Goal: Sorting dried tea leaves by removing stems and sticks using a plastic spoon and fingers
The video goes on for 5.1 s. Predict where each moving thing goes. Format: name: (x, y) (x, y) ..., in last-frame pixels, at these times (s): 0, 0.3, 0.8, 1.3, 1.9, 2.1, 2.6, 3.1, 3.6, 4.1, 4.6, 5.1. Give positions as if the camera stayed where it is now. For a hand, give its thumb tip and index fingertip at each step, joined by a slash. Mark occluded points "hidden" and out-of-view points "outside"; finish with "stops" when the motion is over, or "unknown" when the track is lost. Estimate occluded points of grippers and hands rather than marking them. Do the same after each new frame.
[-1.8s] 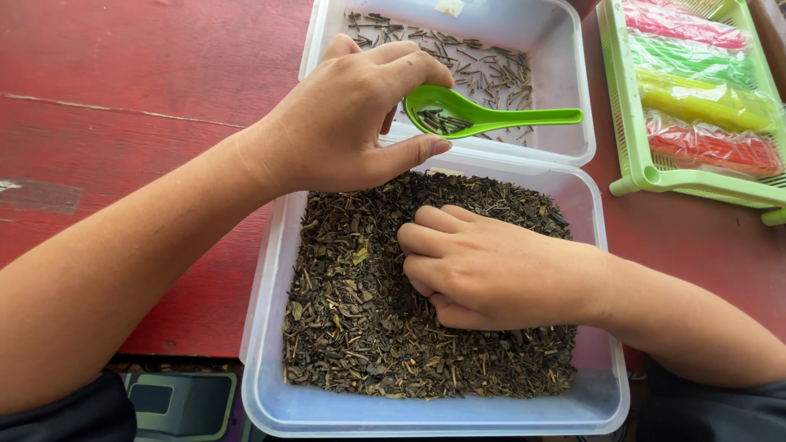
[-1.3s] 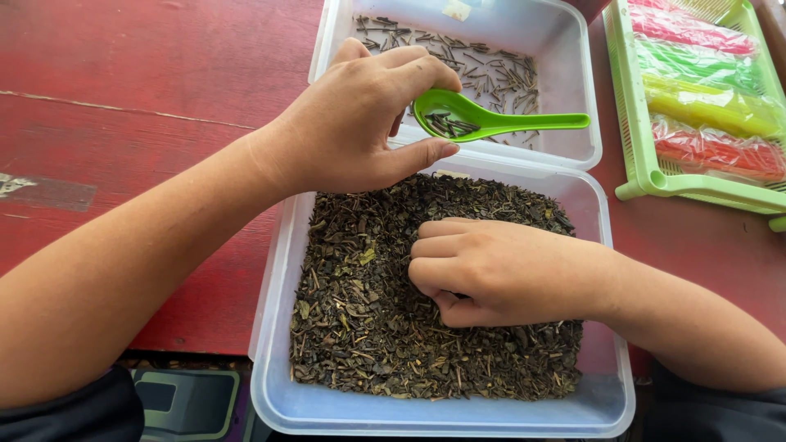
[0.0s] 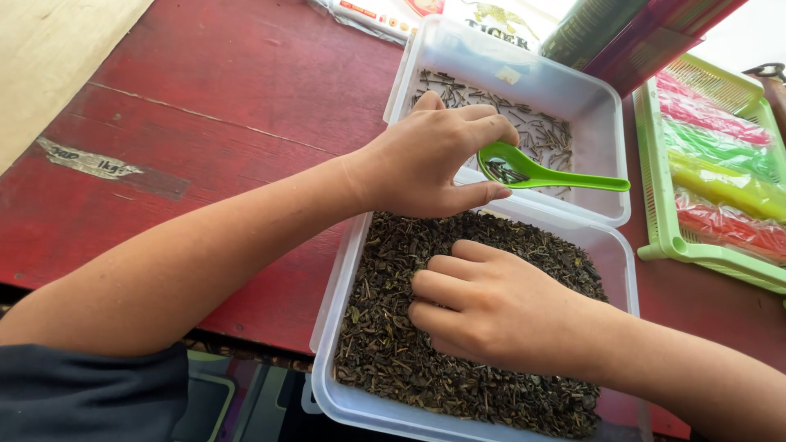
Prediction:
green plastic spoon: (537, 174) (545, 176) (548, 212) (542, 246) (519, 247) (518, 249) (521, 251) (536, 256) (552, 248) (608, 189) (614, 178) (707, 170)
clear plastic tub of tea stems: (510, 123) (510, 123) (510, 123) (510, 123) (510, 123) (510, 123) (510, 123) (510, 123) (510, 123) (510, 123) (514, 122) (551, 94)
left hand: (506, 194)/(511, 147) (508, 197)/(517, 147) (510, 233)/(521, 181) (494, 261)/(512, 209) (473, 252)/(500, 204) (471, 253)/(498, 207) (470, 259)/(502, 211) (493, 272)/(517, 212) (501, 267)/(532, 194) (418, 114)/(383, 101) (402, 111)/(391, 128) (412, 71)/(404, 101)
right hand: (419, 325)/(437, 317) (419, 319)/(428, 320) (446, 324)/(469, 328) (452, 337)/(476, 338) (412, 324)/(381, 304) (413, 318)/(422, 330) (520, 280)/(533, 272) (576, 278)/(577, 266) (613, 282)/(614, 268) (650, 215)/(667, 212) (658, 200)/(668, 196) (774, 215)/outside

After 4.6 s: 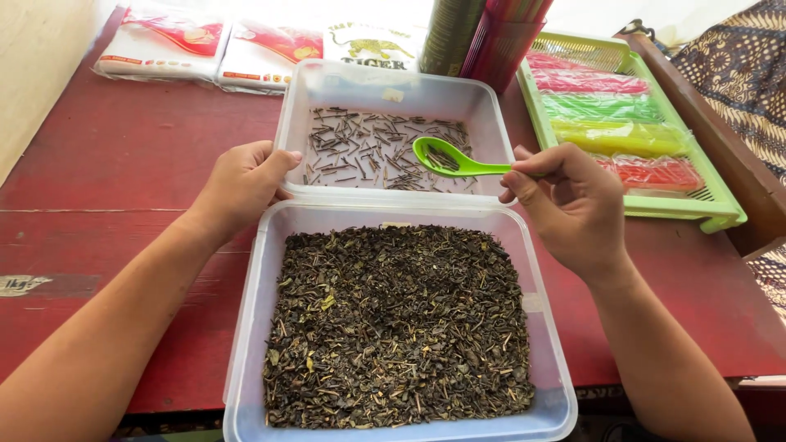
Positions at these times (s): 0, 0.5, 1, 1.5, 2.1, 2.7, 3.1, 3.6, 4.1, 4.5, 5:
green plastic spoon: (468, 166) (512, 142) (550, 176) (460, 102) (423, 106) (429, 110) (436, 116) (477, 161) (482, 163) (484, 164) (486, 170)
clear plastic tub of tea stems: (393, 138) (392, 110) (407, 203) (395, 193) (387, 197) (380, 165) stops
left hand: (291, 154)/(289, 172) (265, 123)/(269, 150) (237, 228)/(268, 234) (247, 225)/(268, 214) (266, 225)/(278, 229) outside/(254, 19) (283, 39)/(274, 71) (285, 48)/(277, 78) (279, 46)/(274, 76) stops
right hand: (507, 174)/(514, 169) (571, 165)/(591, 167) (645, 187)/(665, 183) (514, 93)/(524, 88) (464, 101)/(469, 93) (470, 104)/(475, 89) (474, 115)/(482, 95) (507, 157)/(507, 150) (514, 159)/(511, 152) (517, 160)/(513, 152) (516, 165)/(518, 158)

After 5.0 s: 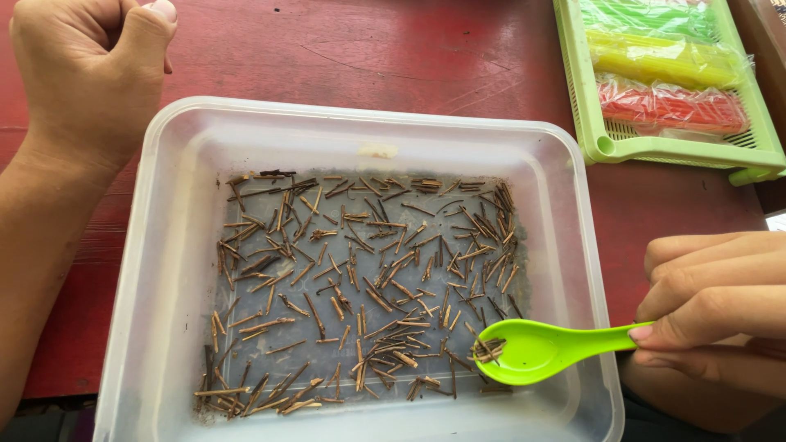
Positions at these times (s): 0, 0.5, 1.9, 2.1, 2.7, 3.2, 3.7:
green plastic spoon: (565, 346) (564, 345) (506, 247) (478, 224) (481, 230) (487, 223) (484, 217)
left hand: (160, 5)/(158, 76) outside/(135, 72) (170, 5)/(135, 74) (170, 6)/(134, 76) (174, 7)/(125, 76) stops
right hand: (634, 370)/(635, 347) (648, 372)/(636, 340) (578, 256)/(584, 227) (540, 231)/(558, 213) (544, 228)/(558, 208) (543, 230)/(560, 211) (550, 224)/(573, 210)

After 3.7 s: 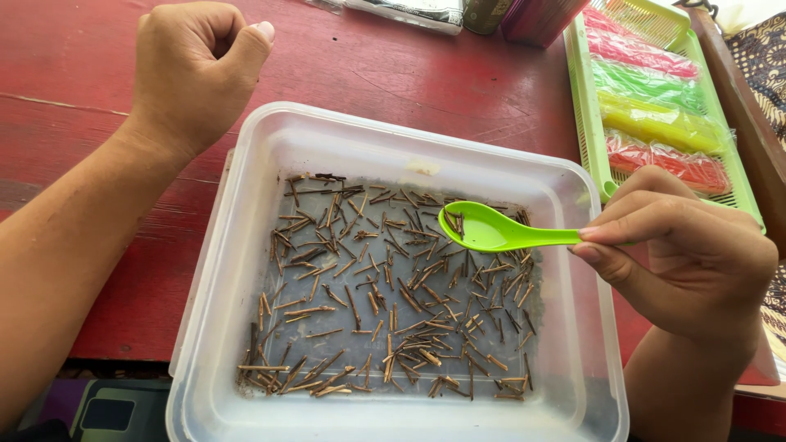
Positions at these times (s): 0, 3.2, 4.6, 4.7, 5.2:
green plastic spoon: (515, 235) (603, 294) (580, 314) (575, 306) (507, 238)
left hand: (264, 27)/(215, 75) (258, 52)/(240, 85) (269, 39)/(228, 85) stops
right hand: (573, 245)/(594, 235) (659, 280)/(649, 262) (662, 306)/(634, 291) (653, 289)/(623, 277) (565, 194)/(569, 197)

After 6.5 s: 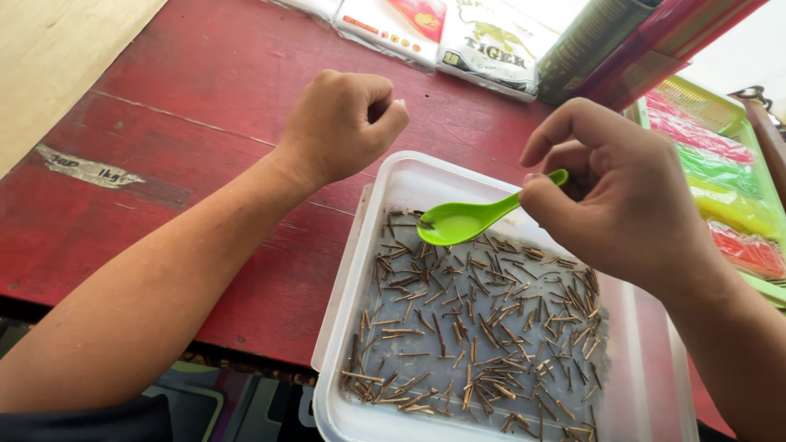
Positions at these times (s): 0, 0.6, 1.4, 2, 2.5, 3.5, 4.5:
green plastic spoon: (485, 215) (492, 211) (501, 253) (485, 221) (527, 219) (614, 311) (593, 309)
left hand: (395, 106)/(364, 126) (399, 110)/(360, 131) (397, 112)/(363, 133) (401, 113)/(364, 135) (403, 112)/(366, 132) (373, 229)/(379, 167) (353, 222)/(372, 168)
right hand: (536, 185)/(534, 172) (542, 193)/(544, 178) (556, 228)/(551, 223) (513, 217)/(515, 214) (573, 212)/(583, 220) (700, 299)/(710, 303) (666, 308)/(662, 308)

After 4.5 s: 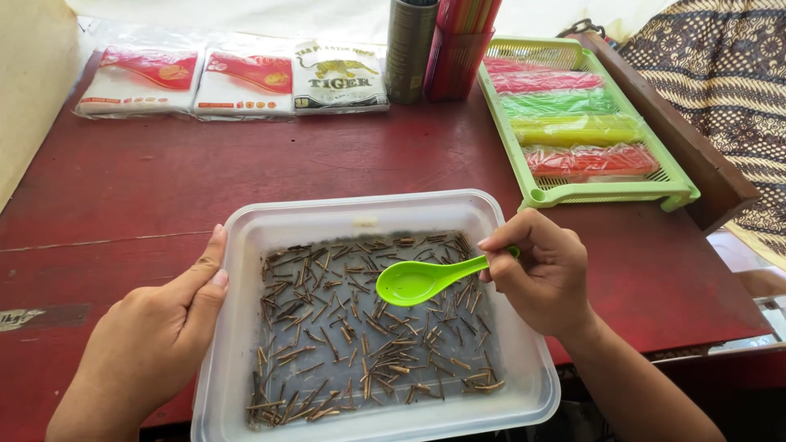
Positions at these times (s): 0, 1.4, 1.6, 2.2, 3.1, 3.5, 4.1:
green plastic spoon: (442, 275) (540, 215) (582, 205) (498, 238) (458, 258) (454, 262) (448, 273)
clear plastic tub of tea stems: (372, 322) (361, 345) (373, 382) (370, 378) (370, 362) stops
left hand: (214, 282)/(228, 229) (56, 260)/(107, 160) outside/(49, 145) (86, 287)/(110, 204) (178, 289)/(190, 237) (190, 287)/(202, 238) (202, 278)/(215, 234)
right hand: (497, 250)/(490, 253) (639, 181)/(651, 192) (724, 168)/(737, 194) (588, 207)/(595, 218) (529, 228)/(526, 226) (519, 232)/(517, 230) (509, 244)/(504, 240)

